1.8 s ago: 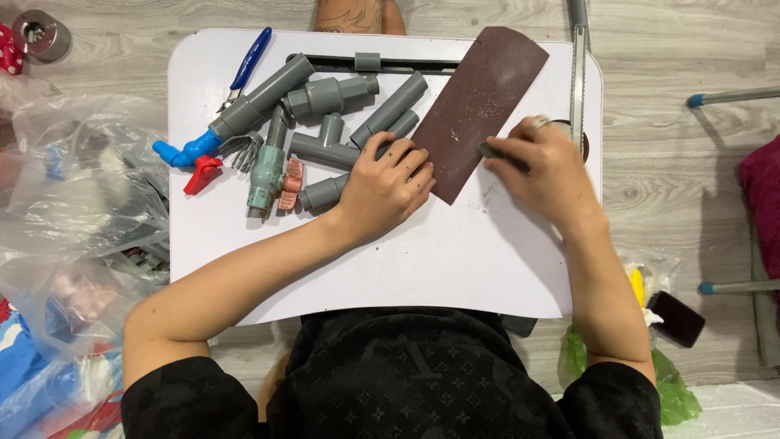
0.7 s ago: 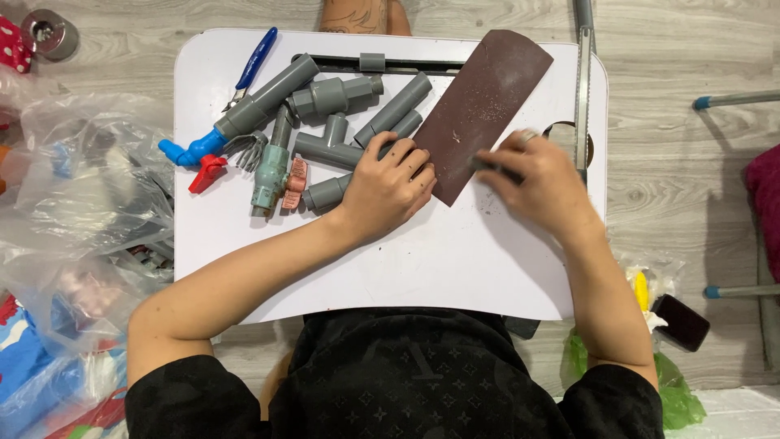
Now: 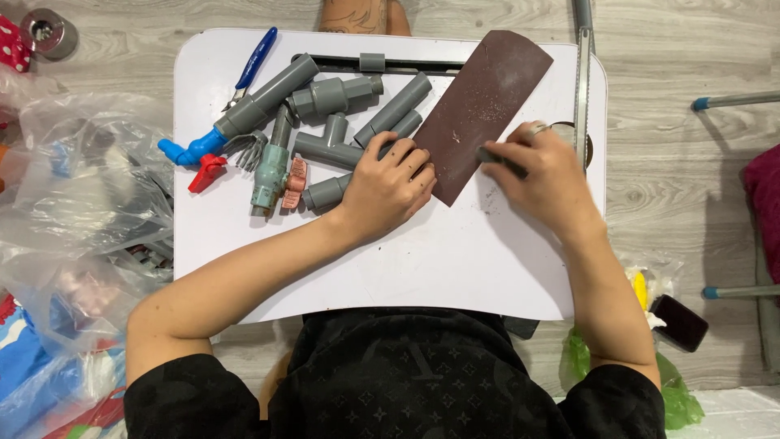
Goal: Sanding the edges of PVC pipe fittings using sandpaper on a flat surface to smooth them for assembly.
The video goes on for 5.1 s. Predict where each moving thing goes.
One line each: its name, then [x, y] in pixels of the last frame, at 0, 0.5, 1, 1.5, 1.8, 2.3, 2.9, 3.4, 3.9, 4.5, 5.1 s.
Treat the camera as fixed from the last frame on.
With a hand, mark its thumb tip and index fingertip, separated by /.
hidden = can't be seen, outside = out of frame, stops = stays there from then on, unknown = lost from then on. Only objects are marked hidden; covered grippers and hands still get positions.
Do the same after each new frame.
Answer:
short gray PVC pipe piece with angled end: [503, 162] [485, 182] [483, 181] [504, 163] [502, 164] [474, 189] [478, 182] [502, 162] [483, 184] [487, 181] [481, 190]
right hand: [482, 171]/[484, 153] [469, 187]/[469, 171] [469, 185]/[470, 168] [480, 176]/[482, 158] [478, 175]/[477, 159] [462, 191]/[461, 173] [470, 182]/[469, 165] [482, 169]/[482, 153] [467, 187]/[466, 172] [475, 184]/[472, 168] [470, 192]/[465, 176]

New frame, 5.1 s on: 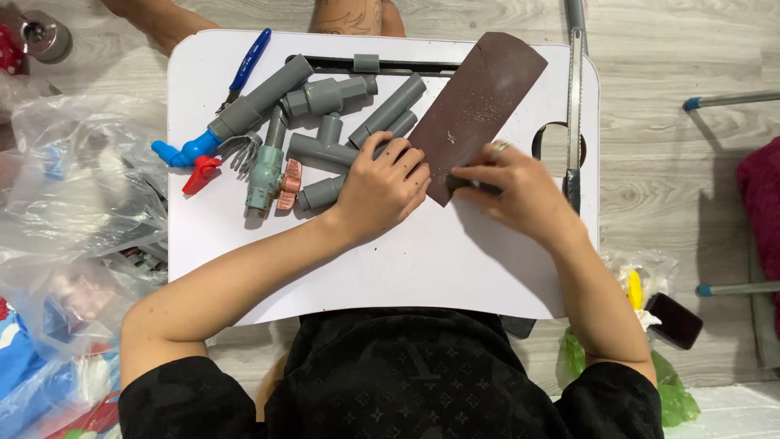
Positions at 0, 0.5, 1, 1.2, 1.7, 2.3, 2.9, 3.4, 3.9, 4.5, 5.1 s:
short gray PVC pipe piece with angled end: [475, 185] [483, 171] [495, 160] [488, 170] [482, 180] [476, 176] [469, 188] [478, 182] [495, 174] [492, 181] [495, 167]
left hand: [424, 174]/[423, 168] [425, 174]/[422, 168] [425, 174]/[423, 168] [425, 175]/[422, 167] [424, 174]/[422, 168] [426, 169]/[427, 165] [440, 184]/[432, 180] [439, 184]/[431, 187] [434, 181]/[419, 184] stops
right hand: [465, 188]/[460, 172] [471, 174]/[468, 160] [476, 170]/[474, 154] [470, 178]/[468, 163] [468, 183]/[468, 166] [461, 177]/[464, 160] [453, 187]/[460, 186] [471, 183]/[479, 182] [499, 154]/[487, 139] [494, 160]/[483, 148] [481, 170]/[477, 151]

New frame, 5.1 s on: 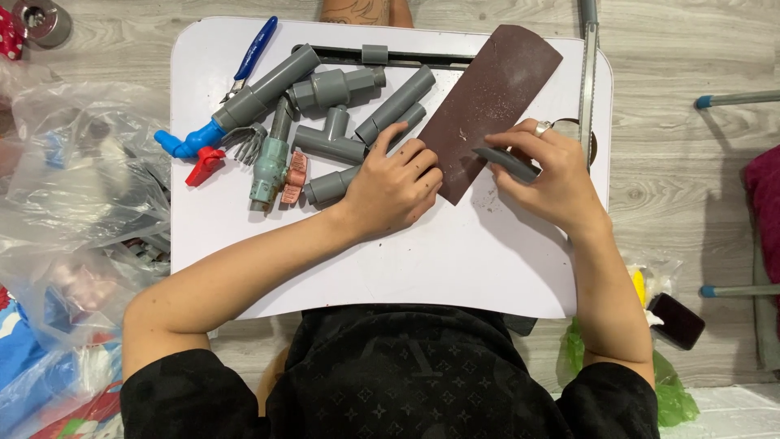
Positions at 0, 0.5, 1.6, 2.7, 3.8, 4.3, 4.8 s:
short gray PVC pipe piece with angled end: [506, 163] [506, 160] [494, 180] [504, 160] [492, 178] [495, 174] [509, 162]
left hand: [438, 180]/[429, 178] [436, 180]/[429, 176] [434, 180]/[441, 171] stops
right hand: [491, 166]/[488, 147] [492, 163]/[493, 159] [478, 180]/[478, 173] [486, 165]/[486, 154] [476, 173]/[476, 164] [479, 170]/[475, 162] [485, 165]/[479, 154]

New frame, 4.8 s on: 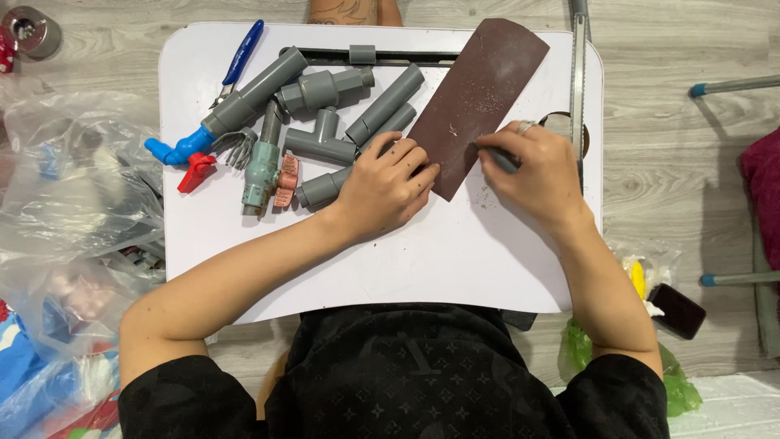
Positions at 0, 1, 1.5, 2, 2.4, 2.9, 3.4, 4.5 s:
short gray PVC pipe piece with angled end: [501, 159] [492, 171] [507, 151] [494, 169] [500, 157] [487, 177] [480, 183] [501, 161]
right hand: [478, 162]/[471, 152] [475, 165]/[467, 157] [482, 153]/[477, 144] [473, 170]/[467, 159] [477, 159]/[471, 149] [466, 173]/[464, 166] [465, 172]/[461, 165] [479, 159]/[476, 153]

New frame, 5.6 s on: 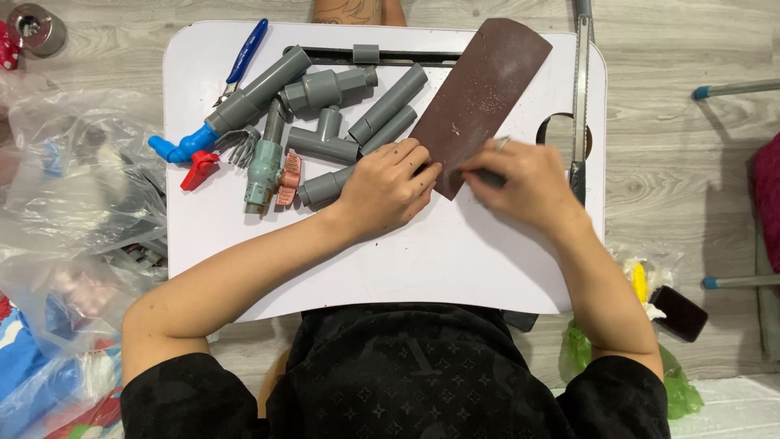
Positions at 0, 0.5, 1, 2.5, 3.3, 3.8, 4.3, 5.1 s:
short gray PVC pipe piece with angled end: [486, 177] [495, 166] [497, 164] [475, 186] [507, 159] [487, 163] [474, 176] [489, 158]
right hand: [471, 172]/[471, 165] [477, 162]/[477, 157] [474, 168]/[473, 161] [465, 183]/[463, 176] [489, 152]/[486, 146] [475, 166]/[480, 166] [461, 178]/[466, 169] [473, 156]/[484, 152]

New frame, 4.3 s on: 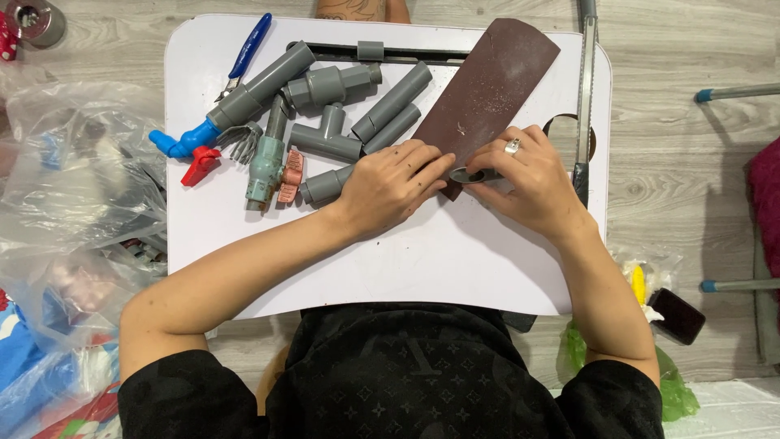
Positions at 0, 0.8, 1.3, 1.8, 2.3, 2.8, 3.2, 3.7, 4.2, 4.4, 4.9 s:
short gray PVC pipe piece with angled end: [478, 176] [494, 158] [499, 161] [505, 159] [502, 163] [503, 159] [494, 164] [495, 156] [483, 171] [494, 158] [485, 167]
left hand: [445, 176]/[448, 156] [443, 176]/[446, 162] [449, 184]/[431, 178] [438, 174]/[429, 174] stops
right hand: [465, 177]/[471, 169] [477, 156]/[488, 152] [477, 160]/[483, 143] [483, 161]/[484, 142] [480, 166]/[485, 150] [482, 163]/[482, 149] [473, 164]/[472, 152] [480, 157]/[477, 148] [468, 169]/[467, 163] [475, 154]/[473, 151] [464, 160]/[465, 159]

